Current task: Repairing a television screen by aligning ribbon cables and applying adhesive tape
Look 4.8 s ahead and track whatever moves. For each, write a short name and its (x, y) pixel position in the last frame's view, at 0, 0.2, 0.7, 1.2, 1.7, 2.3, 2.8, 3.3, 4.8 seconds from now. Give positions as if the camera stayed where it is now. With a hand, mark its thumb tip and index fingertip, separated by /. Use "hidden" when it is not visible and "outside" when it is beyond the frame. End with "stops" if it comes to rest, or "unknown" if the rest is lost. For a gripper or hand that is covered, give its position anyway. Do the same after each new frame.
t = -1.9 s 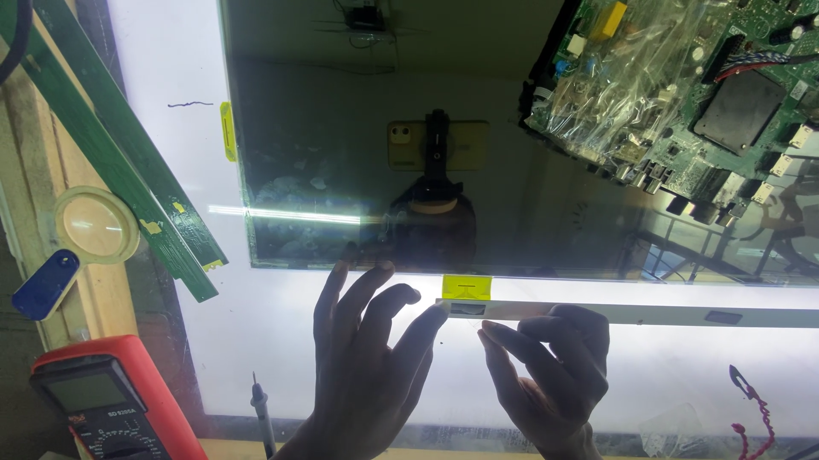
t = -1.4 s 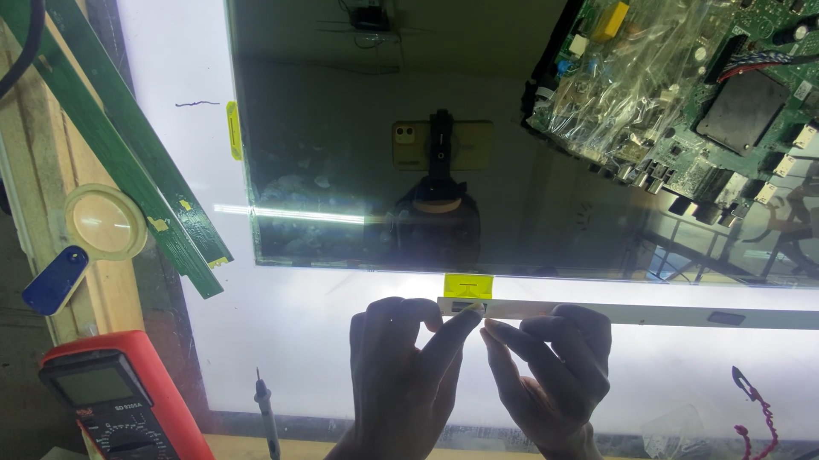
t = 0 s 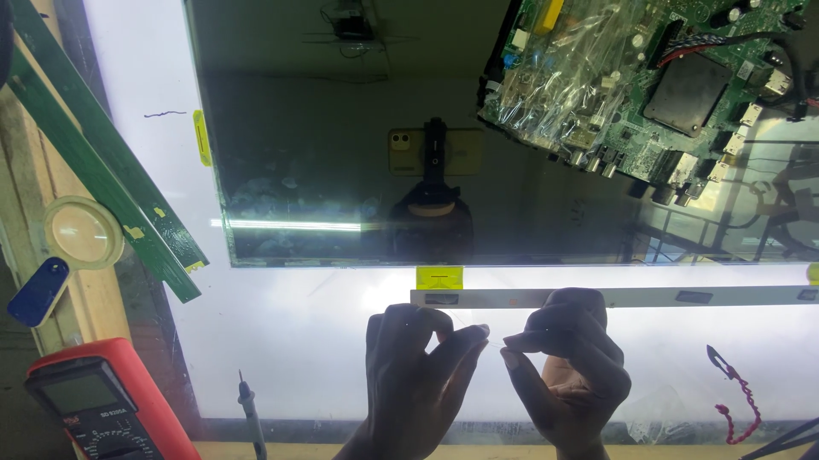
small piece of clear tape: (495, 336) (483, 333) (479, 326) (457, 315) (452, 316) (468, 318) (467, 304) (469, 305) (496, 306)
left hand: (479, 345)/(471, 323) (463, 336)/(453, 323) (446, 316)/(437, 301) (428, 310)/(418, 298) (421, 314)/(416, 303) (421, 325)/(416, 302) (421, 339)/(418, 307) (423, 348)/(421, 309) (480, 336)/(472, 310)
right hand: (507, 335)/(519, 334) (502, 327)/(514, 332) (512, 316)/(521, 323) (491, 310)/(501, 318) (482, 313)/(491, 315) (504, 319)/(511, 326) (508, 299)/(515, 312) (506, 302)/(514, 314) (511, 294)/(519, 312)

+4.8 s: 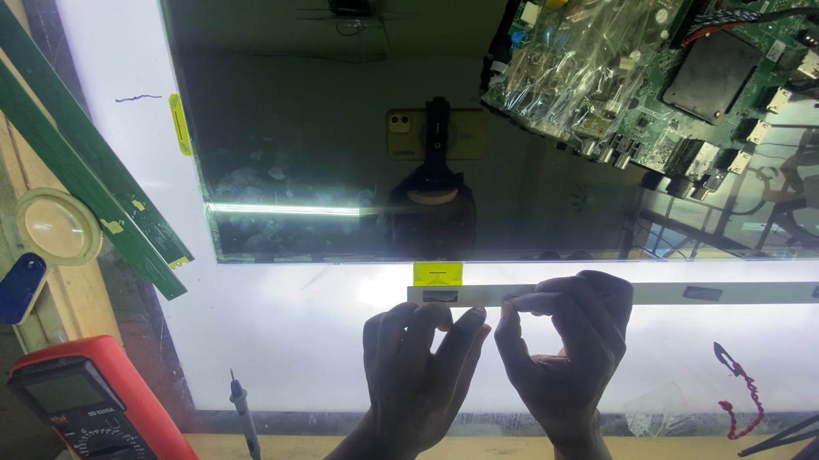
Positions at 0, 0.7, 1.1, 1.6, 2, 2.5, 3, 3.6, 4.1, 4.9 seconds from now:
small piece of clear tape: (494, 307) (493, 300) (494, 300) (495, 301) (497, 300) (503, 301) (506, 299) (523, 318) (518, 322) (499, 310)
long narrow grey circuit board strip: (637, 294) (637, 294) (637, 294) (637, 294) (637, 294) (637, 294) (667, 297) (683, 303) (679, 307) (657, 301)
left hand: (478, 335)/(469, 311) (469, 302)/(456, 292) (467, 306)/(464, 293) (455, 323)/(469, 302) (447, 326)/(470, 298) (445, 325)/(470, 298) (447, 336)/(474, 299) (437, 337)/(483, 315) (429, 336)/(485, 319) (438, 355)/(478, 305)
right hand: (510, 295)/(519, 314) (513, 300)/(522, 314) (514, 297)/(523, 312) (516, 299)/(527, 312) (519, 298)/(530, 312) (533, 300)/(543, 313) (532, 307)/(536, 300) (551, 310)/(559, 324) (544, 311)/(554, 326) (539, 331)/(529, 330)

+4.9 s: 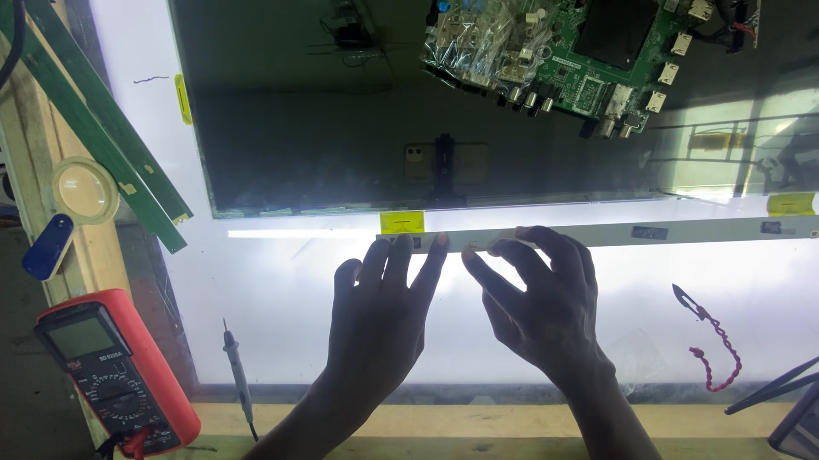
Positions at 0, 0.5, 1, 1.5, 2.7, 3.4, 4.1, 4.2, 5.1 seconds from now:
scalpel blade with twisted red wire: (712, 322) (712, 322) (712, 322) (712, 322) (712, 322) (712, 322) (745, 367) (755, 372) (663, 402)
left hand: (409, 300)/(434, 238) (414, 301)/(434, 239) (418, 302)/(434, 240) (418, 300)/(433, 239) (408, 290)/(457, 238) (399, 296)/(449, 242) (410, 311)/(464, 254) stops
right hand: (494, 264)/(476, 253) (490, 261)/(482, 243) (481, 265)/(469, 240) (467, 250)/(472, 240) (757, 397)/(746, 381) (604, 408)/(603, 404) (766, 335)/(798, 347) (789, 354)/(810, 367) (712, 439)/(706, 439)

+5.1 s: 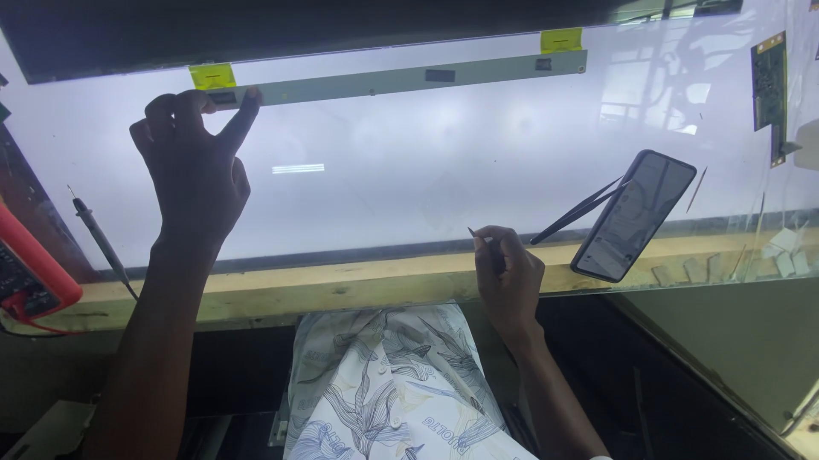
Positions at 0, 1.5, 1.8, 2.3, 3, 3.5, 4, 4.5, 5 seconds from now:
scalpel blade with twisted red wire: (484, 239) (455, 224) (437, 205) (431, 200) (436, 204) (436, 201) stops
left hand: (217, 154)/(246, 87) (205, 151)/(233, 89) (206, 152)/(228, 91) (205, 149)/(226, 91) stops
right hand: (481, 242)/(478, 243) (446, 228)/(442, 232) (427, 213)/(423, 219) (417, 208)/(413, 215) (422, 212)/(419, 219) (425, 211)/(420, 217) (418, 207)/(412, 216) (413, 205)/(407, 220) (415, 209)/(417, 233)

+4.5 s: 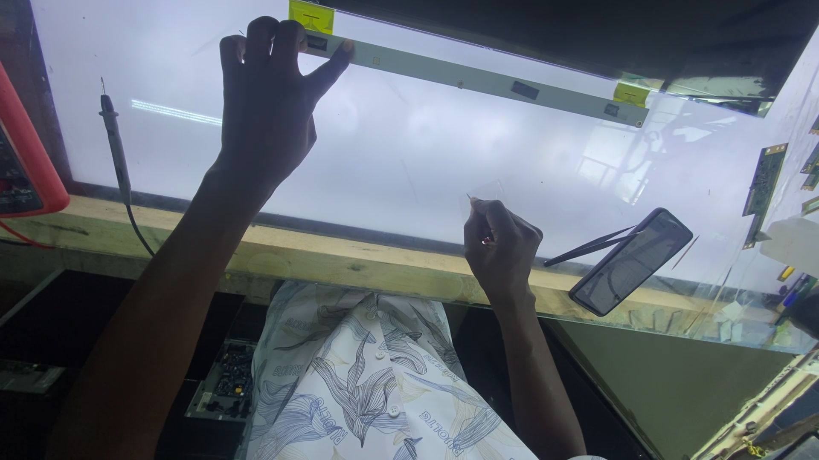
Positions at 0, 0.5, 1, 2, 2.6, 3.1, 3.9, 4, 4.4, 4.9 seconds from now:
scalpel blade with twisted red wire: (473, 202) (475, 206) (478, 213) (485, 231) (476, 239) (472, 241) (472, 248) (472, 248) (470, 248) (544, 246)
right hand: (479, 207)/(472, 219) (478, 211)/(479, 233) (483, 220)/(478, 233) (485, 234)/(484, 255) (478, 240)/(470, 244) (473, 244)/(466, 245) (479, 242)/(475, 245) (479, 241)/(474, 244) (477, 238)/(473, 241) (536, 237)/(541, 232)

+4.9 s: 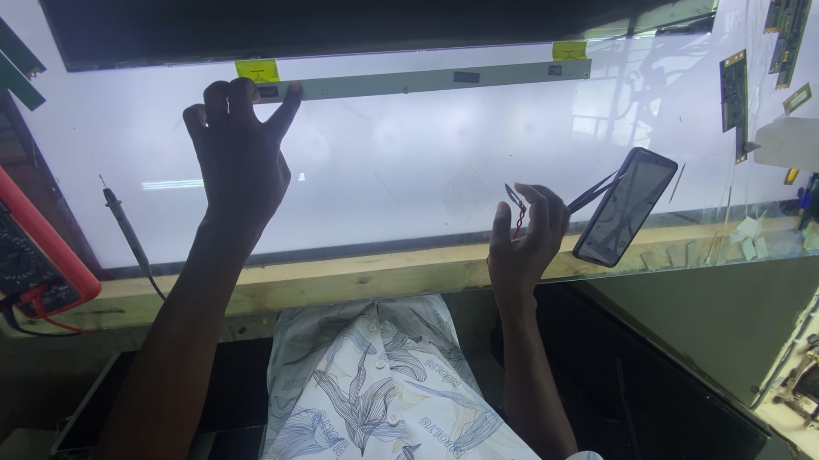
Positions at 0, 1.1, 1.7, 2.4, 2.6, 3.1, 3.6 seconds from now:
scalpel blade with twisted red wire: (520, 212) (463, 222) (456, 221) (442, 221) (444, 222) (446, 223) (441, 215)
left hand: (257, 138)/(291, 80) (255, 132)/(285, 75) (252, 130)/(280, 72) (251, 131)/(276, 70) stops
right hand: (511, 206)/(513, 201) (449, 216)/(453, 207) (444, 209)/(450, 204) (439, 206)/(439, 209) (449, 207)/(451, 206) (445, 198)/(449, 200) (443, 200)/(448, 203)

